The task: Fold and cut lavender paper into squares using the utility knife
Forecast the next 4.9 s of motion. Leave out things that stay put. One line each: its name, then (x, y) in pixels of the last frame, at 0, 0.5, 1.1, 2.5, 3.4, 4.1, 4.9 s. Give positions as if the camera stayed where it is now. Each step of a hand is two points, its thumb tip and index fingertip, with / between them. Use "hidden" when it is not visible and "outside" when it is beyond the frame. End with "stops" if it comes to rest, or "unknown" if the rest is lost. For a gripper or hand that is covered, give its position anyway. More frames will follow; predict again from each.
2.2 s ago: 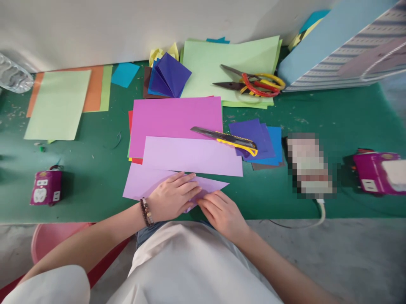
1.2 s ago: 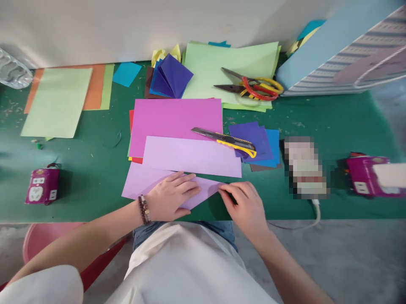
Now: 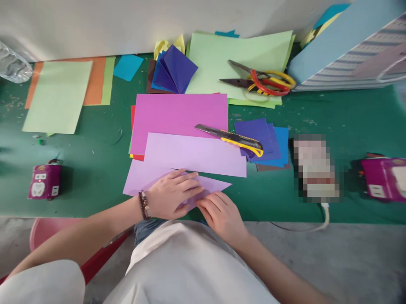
folded lavender paper: (166, 183) (167, 183) (163, 181) (166, 182) (163, 182) (159, 189) (178, 181)
left hand: (191, 205)/(204, 190) (187, 201)/(203, 191) (194, 201)/(203, 189) (192, 221)/(203, 187) (199, 195)/(212, 188) (188, 214)/(197, 210) (167, 222)/(177, 217)
right hand: (201, 204)/(198, 207) (189, 213)/(188, 216) (234, 185)/(231, 185) (190, 212)/(190, 216) (238, 181)/(235, 188) (222, 196)/(204, 187) (215, 221)/(201, 221)

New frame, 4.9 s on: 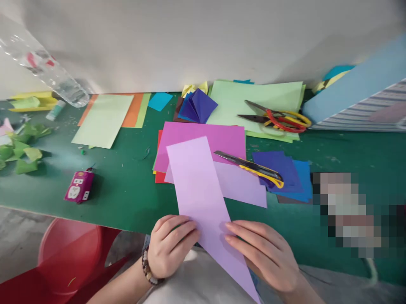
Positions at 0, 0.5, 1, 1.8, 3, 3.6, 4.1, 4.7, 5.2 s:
folded lavender paper: (202, 198) (215, 202) (214, 197) (215, 187) (212, 184) stops
left hand: (191, 237)/(201, 234) (208, 229)/(206, 225) (210, 227)/(202, 219) (203, 208)/(210, 208) (202, 216)/(215, 205) (204, 217)/(217, 200) (202, 216)/(217, 204) stops
right hand: (240, 245)/(225, 241) (241, 237)/(228, 231) (237, 228)/(229, 223) (228, 215)/(230, 207) (230, 207)/(224, 193) (226, 210)/(217, 192) (225, 211)/(217, 193) (227, 212)/(221, 193) (227, 212)/(224, 195)

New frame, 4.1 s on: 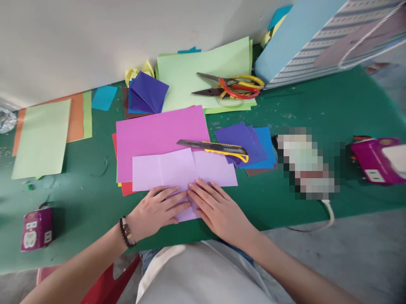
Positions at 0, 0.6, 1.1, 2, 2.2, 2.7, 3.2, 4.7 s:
left hand: (178, 220)/(189, 203) (178, 221)/(191, 204) (179, 220)/(191, 203) (178, 220)/(190, 202) (178, 220)/(190, 202) (180, 222)/(178, 208) (179, 225)/(179, 208) (179, 228)/(184, 207)
right hand: (198, 208)/(186, 193) (200, 209)/(190, 192) (200, 209)/(193, 193) (199, 208)/(201, 207) (199, 209)/(203, 211) (185, 221)/(190, 215) (181, 217)/(187, 215) (186, 217)/(192, 215)

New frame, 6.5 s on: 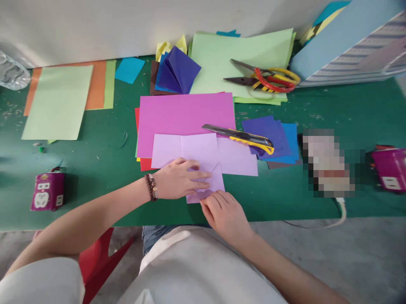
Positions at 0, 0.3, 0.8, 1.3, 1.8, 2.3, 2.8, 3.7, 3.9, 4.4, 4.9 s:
folded lavender paper: (202, 167) (203, 167) (201, 166) (201, 166) (201, 166) (203, 165) (201, 166) (201, 166) (202, 166) (204, 176) (205, 186)
left hand: (198, 190)/(209, 187) (199, 190)/(208, 188) (194, 203)/(209, 186) (194, 202)/(209, 186) (194, 202)/(210, 185) (194, 205)/(211, 185) (198, 197)/(209, 187) (195, 189)/(208, 187) (198, 195)/(209, 188) (197, 215)/(211, 213) (200, 221)/(194, 196)
right hand: (204, 200)/(206, 209) (190, 200)/(192, 208) (231, 197)/(231, 205) (227, 198)/(227, 207) (219, 200)/(219, 208) (229, 199)/(229, 203) (228, 200)/(228, 207) (185, 204)/(187, 211) (203, 202)/(202, 199) (230, 212)/(228, 215) (237, 229)/(229, 230)

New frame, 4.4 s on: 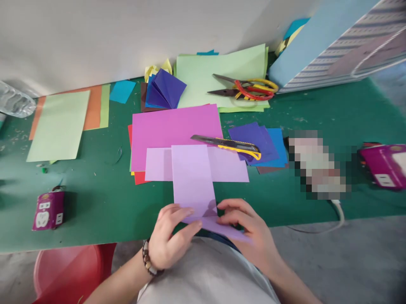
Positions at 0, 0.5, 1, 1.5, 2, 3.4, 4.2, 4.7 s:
folded lavender paper: (194, 187) (195, 197) (196, 197) (172, 174) (178, 169) (158, 184) (143, 124) (133, 125)
yellow and black utility knife: (230, 146) (230, 146) (230, 146) (230, 146) (225, 146) (240, 178) (206, 148) (206, 142)
left hand: (189, 228)/(200, 225) (191, 233)/(186, 207) (192, 237)/(191, 214) (175, 208)/(171, 192) (185, 202)/(187, 199) (160, 165)/(176, 151) (176, 174)/(176, 163) (187, 124)/(184, 125)
right hand: (221, 223)/(220, 226) (228, 240)/(219, 241) (229, 236)/(217, 235) (214, 173)/(217, 149) (233, 152)/(229, 143) (241, 189)/(210, 160) (203, 147)/(186, 132) (203, 145)/(194, 128)

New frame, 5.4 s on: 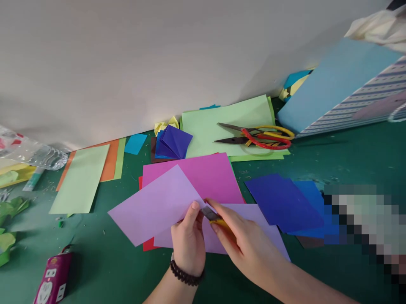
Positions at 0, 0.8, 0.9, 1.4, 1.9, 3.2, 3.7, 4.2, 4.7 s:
folded lavender paper: (157, 205) (163, 201) (164, 201) (164, 201) (156, 197) (159, 219) (171, 193) stops
yellow and black utility knife: (217, 220) (216, 218) (216, 218) (217, 219) (217, 222) (222, 240) (221, 226) stops
left hand: (196, 201)/(195, 203) (193, 200)/(194, 204) (193, 200)/(194, 203) (194, 199)/(193, 202) (183, 197)/(184, 198) (176, 219)/(178, 226) (196, 203)/(198, 214) (195, 202)/(193, 208) (195, 201)/(193, 209)
right hand: (218, 224)/(205, 201) (220, 224)/(206, 212) (221, 224)/(206, 213) (219, 224)/(207, 216) (218, 228)/(210, 223) (219, 238)/(204, 227) (214, 228)/(219, 242) (215, 224)/(225, 242) (215, 225)/(227, 245)

